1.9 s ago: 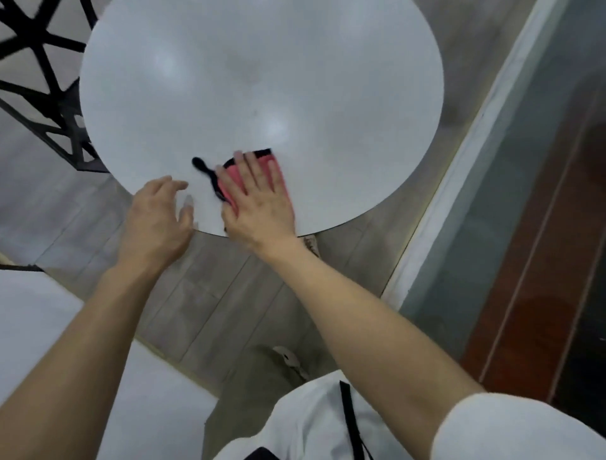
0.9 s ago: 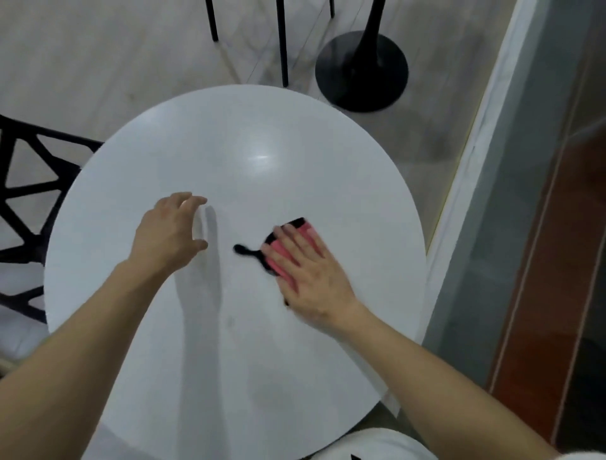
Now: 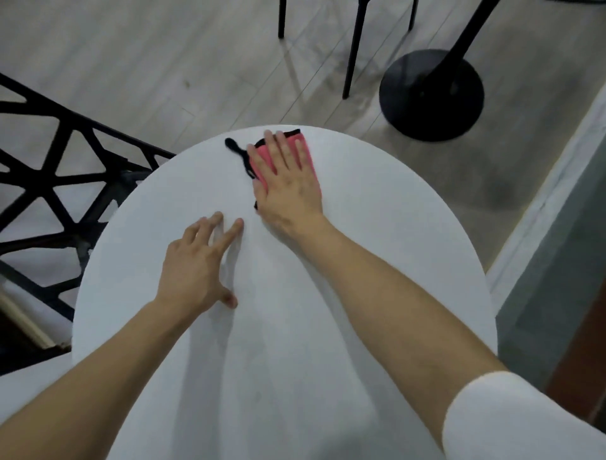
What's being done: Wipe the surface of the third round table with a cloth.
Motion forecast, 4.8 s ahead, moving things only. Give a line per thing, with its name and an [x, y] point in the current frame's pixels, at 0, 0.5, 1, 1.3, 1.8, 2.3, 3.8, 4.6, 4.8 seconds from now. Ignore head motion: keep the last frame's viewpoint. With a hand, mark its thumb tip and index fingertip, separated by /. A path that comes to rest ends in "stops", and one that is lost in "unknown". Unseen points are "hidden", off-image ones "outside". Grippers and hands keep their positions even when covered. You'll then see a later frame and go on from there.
pink cloth with black trim: [283, 161] [265, 138] [354, 175] [321, 314] [298, 390] outside outside outside outside
left hand: [248, 304]/[240, 209] [245, 300]/[240, 207] [248, 299]/[242, 208] [244, 302]/[240, 224] [253, 384]/[283, 385] outside outside outside [57, 433]/[105, 455]
right hand: [260, 174]/[259, 138] [243, 153]/[242, 120] [330, 186]/[338, 151] [295, 323]/[313, 288] [271, 431]/[280, 424] outside outside outside outside

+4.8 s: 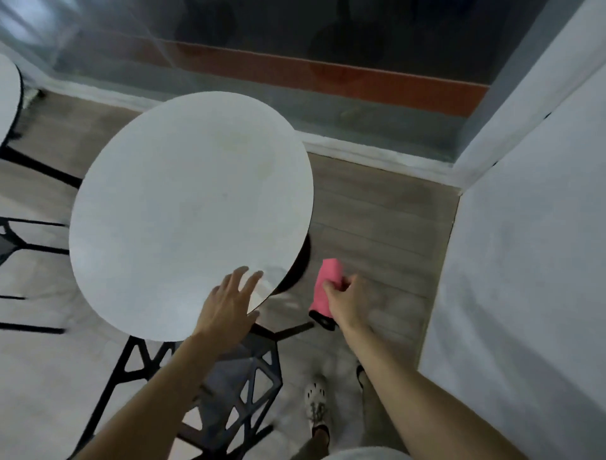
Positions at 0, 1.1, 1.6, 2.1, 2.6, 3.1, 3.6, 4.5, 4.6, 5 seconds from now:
pink cloth with black trim: [327, 290] [275, 286] [283, 272] [288, 265] [299, 239] [309, 229] [313, 210] [281, 114] [286, 122] [272, 108]
left hand: [262, 312]/[261, 268] [240, 324]/[272, 249] [244, 320]/[271, 248] [255, 299]/[271, 246] [280, 188]/[279, 172] [280, 190]/[277, 173] [278, 191]/[277, 173] [279, 186]/[274, 174] [266, 153]/[260, 149] [234, 118]/[224, 113]
right hand: [325, 281]/[337, 285] [272, 285]/[289, 271] [281, 272]/[298, 255] [288, 266]/[304, 249] [298, 243]/[309, 222] [305, 231]/[316, 212] [308, 210]/[316, 194] [275, 109]/[272, 103] [283, 122]/[279, 113] [271, 103]/[262, 96]

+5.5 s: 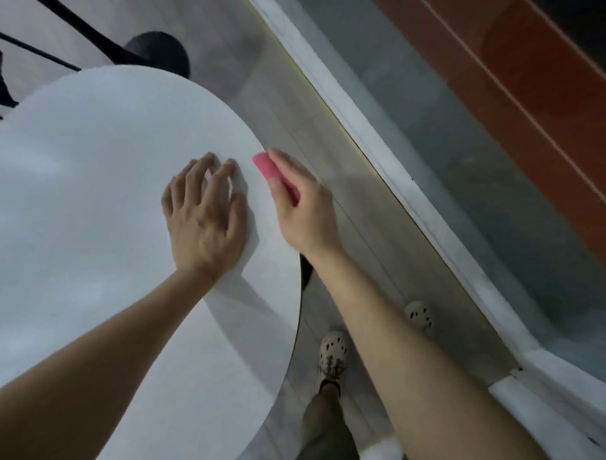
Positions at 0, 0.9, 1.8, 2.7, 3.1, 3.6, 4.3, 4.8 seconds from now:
pink cloth with black trim: [276, 176] [264, 151] [176, 75] [79, 74] [71, 78] [37, 98] [1, 121] outside
left hand: [233, 194]/[224, 162] [237, 196]/[225, 164] [110, 109]/[97, 98] [115, 120]/[100, 110] [123, 123]/[104, 112] [10, 155]/outside [5, 174]/outside [8, 176]/outside
right hand: [274, 174]/[272, 148] [257, 150]/[247, 123] [172, 74]/[157, 63] [72, 66]/[53, 65] [69, 75]/[49, 77] [35, 97]/[17, 103] outside outside

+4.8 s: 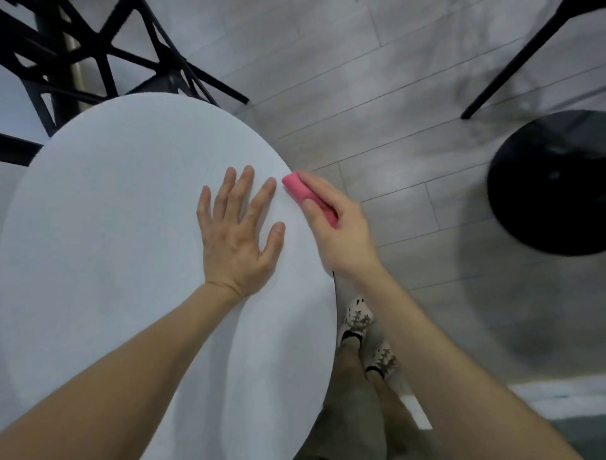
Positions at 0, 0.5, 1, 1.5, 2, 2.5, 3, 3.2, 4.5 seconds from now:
pink cloth with black trim: [309, 197] [295, 171] [264, 142] [209, 107] [137, 96] [84, 112] [59, 131] [78, 116] outside
left hand: [276, 218]/[265, 176] [277, 223]/[258, 179] [280, 225]/[258, 181] [183, 156]/[162, 144] [137, 148]/[110, 148] [143, 150]/[116, 153] [149, 152]/[118, 153] [151, 155]/[123, 157] [64, 224]/[47, 240]
right hand: [306, 200]/[297, 171] [289, 174]/[278, 149] [260, 147]/[244, 126] [203, 110]/[186, 95] [128, 92]/[114, 86] [75, 108]/[64, 111] [49, 130]/[38, 136] [73, 118]/[59, 123] outside

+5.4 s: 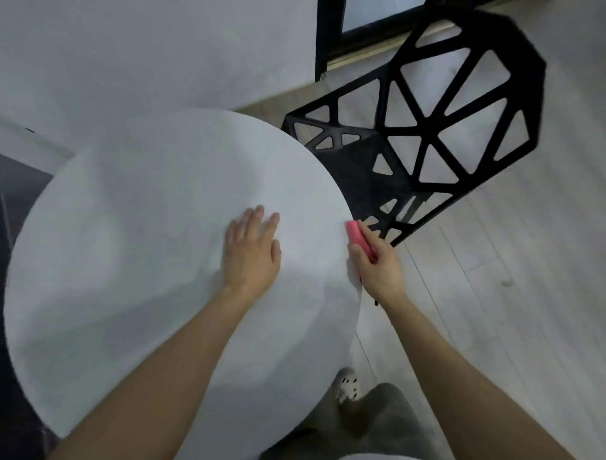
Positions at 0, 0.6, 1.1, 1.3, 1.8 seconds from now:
pink cloth with black trim: [361, 242] [202, 314] [176, 278] [182, 362] [186, 389]
left hand: [274, 240]/[273, 213] [148, 343]/[133, 270] [151, 340]/[123, 272] [146, 347]/[127, 285] [174, 398]/[169, 381]
right hand: [355, 243]/[359, 219] [208, 331]/[188, 304] [180, 297]/[169, 265] [187, 383]/[179, 351] [204, 405]/[204, 370]

